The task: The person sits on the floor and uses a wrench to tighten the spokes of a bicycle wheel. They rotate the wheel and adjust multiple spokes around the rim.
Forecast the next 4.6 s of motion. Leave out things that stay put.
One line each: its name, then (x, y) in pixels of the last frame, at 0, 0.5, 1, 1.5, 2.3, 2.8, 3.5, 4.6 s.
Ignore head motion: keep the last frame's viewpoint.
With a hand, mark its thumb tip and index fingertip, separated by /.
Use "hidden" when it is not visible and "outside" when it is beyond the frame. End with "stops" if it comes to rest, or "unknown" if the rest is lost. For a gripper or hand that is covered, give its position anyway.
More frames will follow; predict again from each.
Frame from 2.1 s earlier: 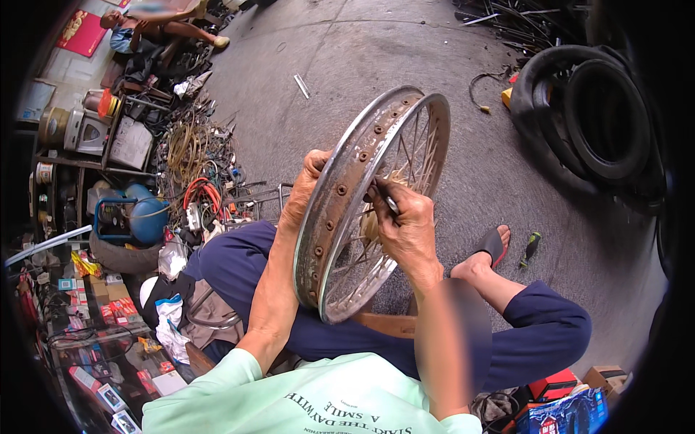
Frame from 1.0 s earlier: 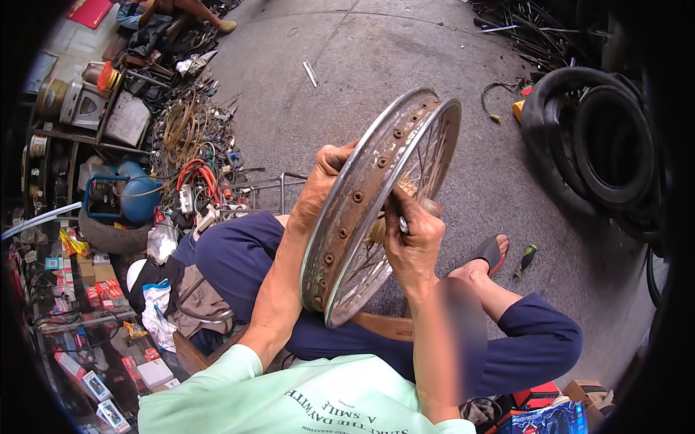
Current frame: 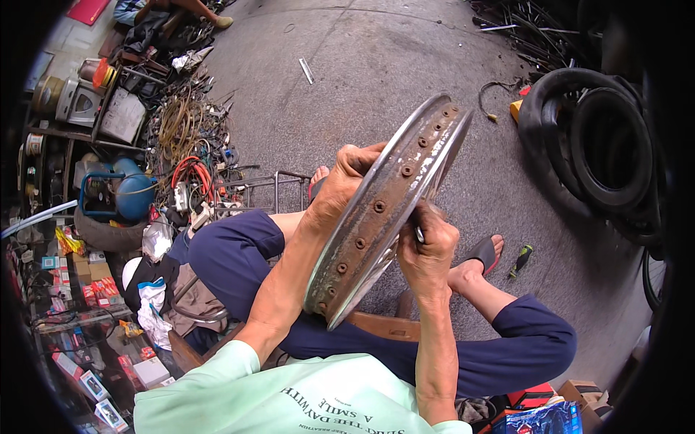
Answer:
rusty spoked metal wheel: (387, 210) (377, 209) (380, 210) (387, 215) (350, 205) (353, 203) (358, 210) (371, 214)
silver adjustable wrench: (418, 232) (410, 228) (417, 227) (425, 232) (349, 206) (361, 206) (369, 215) (390, 225)
left hand: (391, 190)/(406, 170) (380, 179)/(390, 159) (383, 186)/(392, 164) (400, 197)/(412, 169) (315, 178)/(312, 149) (318, 160)/(317, 142) (302, 159)/(330, 144) (356, 189)/(341, 155)
right hand: (405, 216)/(403, 193) (392, 211)/(393, 190) (403, 211)/(403, 193) (406, 215)/(407, 202) (342, 196)/(342, 181) (347, 194)/(351, 180) (355, 200)/(359, 186) (377, 209)/(380, 195)

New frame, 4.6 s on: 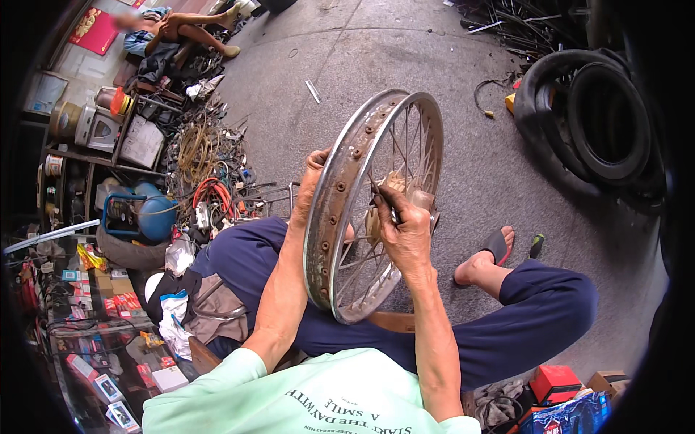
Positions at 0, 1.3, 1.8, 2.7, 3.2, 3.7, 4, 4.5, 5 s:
silver adjustable wrench: (392, 214) (408, 221) (410, 221) (413, 211) (403, 206) (412, 208) (402, 203) (377, 199) (387, 200)
left hand: (357, 183)/(342, 155) (370, 179)/(374, 159) (375, 183)/(378, 162) (386, 184)/(389, 162) (362, 180)/(368, 165) (378, 187)/(383, 165) (365, 173)/(366, 150) (323, 167)/(340, 152) (332, 142)/(334, 124)
right hand: (378, 200)/(380, 188) (395, 206)/(394, 195) (396, 208)/(394, 196) (404, 211)/(401, 198) (397, 207)/(393, 195) (401, 209)/(395, 194) (394, 205)/(391, 193) (381, 205)/(382, 194) (393, 207)/(394, 191)

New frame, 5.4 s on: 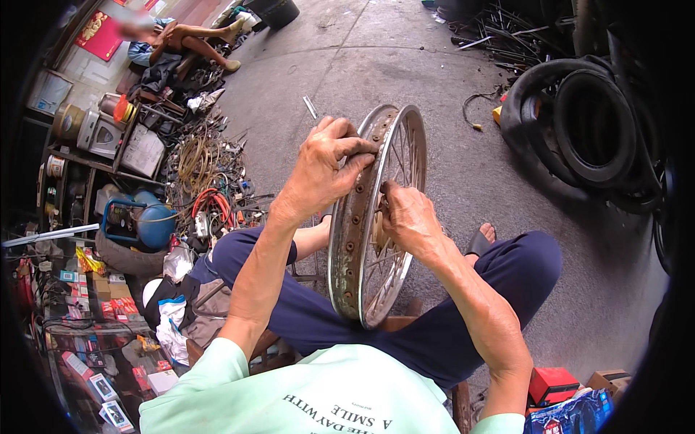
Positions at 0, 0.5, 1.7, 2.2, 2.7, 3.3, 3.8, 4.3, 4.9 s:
rusty spoked metal wheel: (377, 216) (380, 217) (379, 213) (380, 215) (379, 214) (391, 214) (395, 207) (392, 205) (379, 213)
left hand: (370, 160)/(374, 146) (321, 134)/(322, 139) (349, 194)/(358, 177) (364, 200)/(364, 183) (359, 185)/(364, 169) (384, 200)/(382, 178) (393, 212)/(393, 187) (377, 197)/(373, 182) (352, 230)/(359, 215)
right hand: (389, 208)/(389, 198) (391, 205)/(392, 195) (385, 195)/(389, 184) (388, 207)/(392, 194) (388, 202)/(391, 190) (394, 199)/(396, 183) (393, 175)/(392, 178) (390, 177)/(396, 179) (398, 172)/(406, 162)

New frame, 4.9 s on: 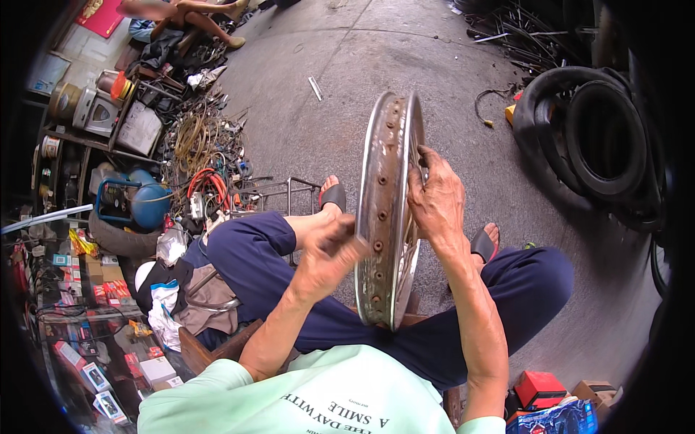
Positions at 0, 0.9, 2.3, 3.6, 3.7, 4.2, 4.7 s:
rusty spoked metal wheel: (389, 210) (396, 206) (405, 164) (421, 167) (417, 164) (412, 164) (410, 162)
left hand: (360, 229)/(367, 211) (407, 156)/(410, 143) (404, 173)/(406, 156) (422, 160)/(425, 150) (422, 162)/(423, 152) (417, 153)/(413, 141) (417, 164)/(424, 153)
right hand: (411, 167)/(419, 155) (415, 165)/(421, 151) (390, 195)/(406, 191) (431, 184)/(434, 175) (430, 186)/(433, 177) (433, 180)/(435, 177) (433, 151)/(432, 162)

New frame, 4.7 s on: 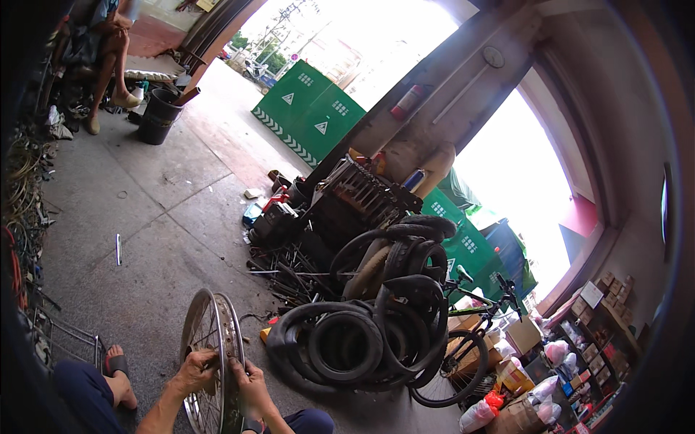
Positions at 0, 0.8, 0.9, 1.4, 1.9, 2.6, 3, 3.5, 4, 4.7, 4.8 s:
rusty spoked metal wheel: (213, 365) (212, 369) (211, 368) (212, 371) (218, 373) (210, 374) (186, 373) (196, 378) (220, 378) (211, 364) (205, 364)
silver adjustable wrench: hidden hidden hidden hidden hidden (256, 399) (221, 403) (214, 419) (231, 420) (222, 408) (207, 416)
left hand: (218, 367)/(223, 361) (221, 370)/(227, 362) (221, 368)/(226, 360) (217, 368)/(223, 361) (221, 356)/(217, 358) (177, 355)/(174, 362) (184, 333)/(178, 342) (220, 331)/(225, 339) (247, 332)/(251, 344) (196, 332)/(196, 349) (194, 331)/(193, 349)
right hand: (231, 361)/(226, 366) (233, 370)/(231, 378) (233, 369)/(232, 378) (231, 370)/(226, 371) (217, 377)/(217, 376) (276, 388)/(250, 383) (238, 399)/(217, 394) (224, 415)/(211, 411) (231, 414)/(223, 410) (223, 406)/(217, 398) (207, 417)/(202, 407)

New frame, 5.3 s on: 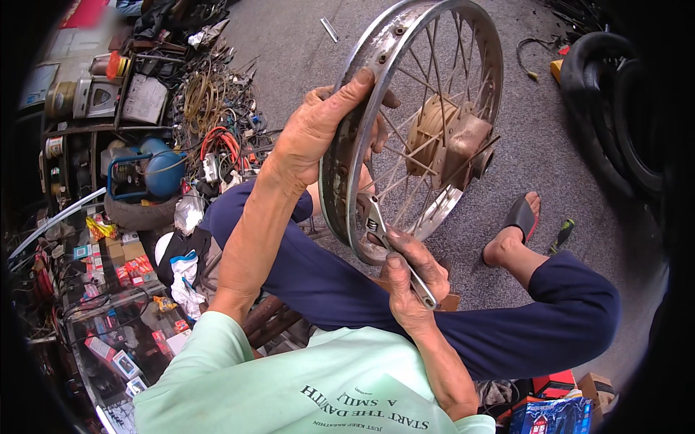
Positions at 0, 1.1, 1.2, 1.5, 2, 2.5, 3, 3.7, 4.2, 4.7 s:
rusty spoked metal wheel: (412, 130) (409, 137) (410, 138) (408, 140) (406, 141) (419, 151) (416, 146) (411, 143) (426, 152) (418, 155)
silver adjustable wrench: (395, 248) (381, 258) (378, 258) (374, 252) (366, 234) (382, 225) (387, 250) (362, 229) (369, 236) (373, 241)
left hand: (362, 70)/(388, 106) (357, 74)/(383, 107) (360, 76)/(386, 110) (357, 77)/(384, 110) (353, 84)/(379, 117) (380, 99)/(399, 130) (357, 96)/(383, 128) (362, 97)/(384, 129) (385, 119)/(398, 145) (382, 119)/(402, 142)
right hand: (388, 257)/(393, 233) (384, 278)/(375, 240) (369, 283)/(373, 244) (378, 280)/(376, 243) (372, 257)/(369, 220) (402, 230)/(394, 209) (395, 269)/(397, 253) (369, 245)/(371, 226) (386, 262)/(389, 255) (385, 273)/(387, 244)

